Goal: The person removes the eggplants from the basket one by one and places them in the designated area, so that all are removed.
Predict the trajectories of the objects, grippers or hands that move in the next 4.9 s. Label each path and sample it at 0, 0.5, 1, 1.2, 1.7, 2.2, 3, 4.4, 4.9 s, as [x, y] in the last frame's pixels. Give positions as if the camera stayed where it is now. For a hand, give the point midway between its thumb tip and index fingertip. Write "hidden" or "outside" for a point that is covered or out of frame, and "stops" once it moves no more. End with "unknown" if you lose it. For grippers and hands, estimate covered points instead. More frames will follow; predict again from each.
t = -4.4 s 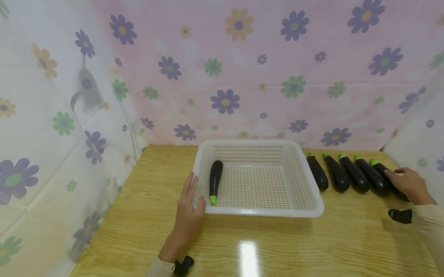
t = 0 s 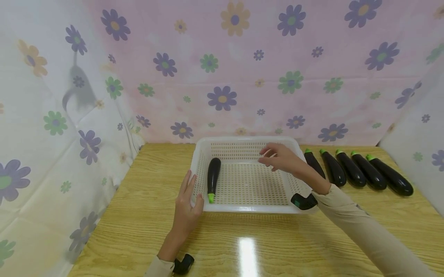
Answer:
dark purple eggplant with green stem: [213, 178] [213, 178] [213, 178] [213, 178] [213, 178] [211, 178] [219, 170] [257, 166] [268, 168]
right hand: [264, 158] [249, 161] [234, 162] [229, 164] [217, 171] [218, 163] [222, 162] [261, 154] [272, 156]

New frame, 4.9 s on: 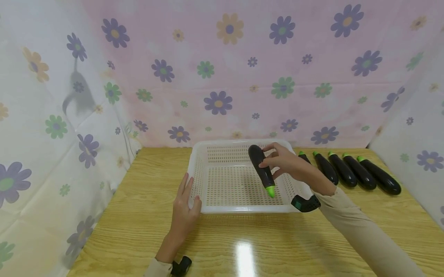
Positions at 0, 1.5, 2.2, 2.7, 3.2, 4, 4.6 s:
dark purple eggplant with green stem: [262, 168] [291, 179] [307, 181] [311, 183] [317, 186] [320, 193] [324, 204]
right hand: [266, 157] [297, 166] [315, 168] [318, 169] [326, 172] [328, 180] [331, 193]

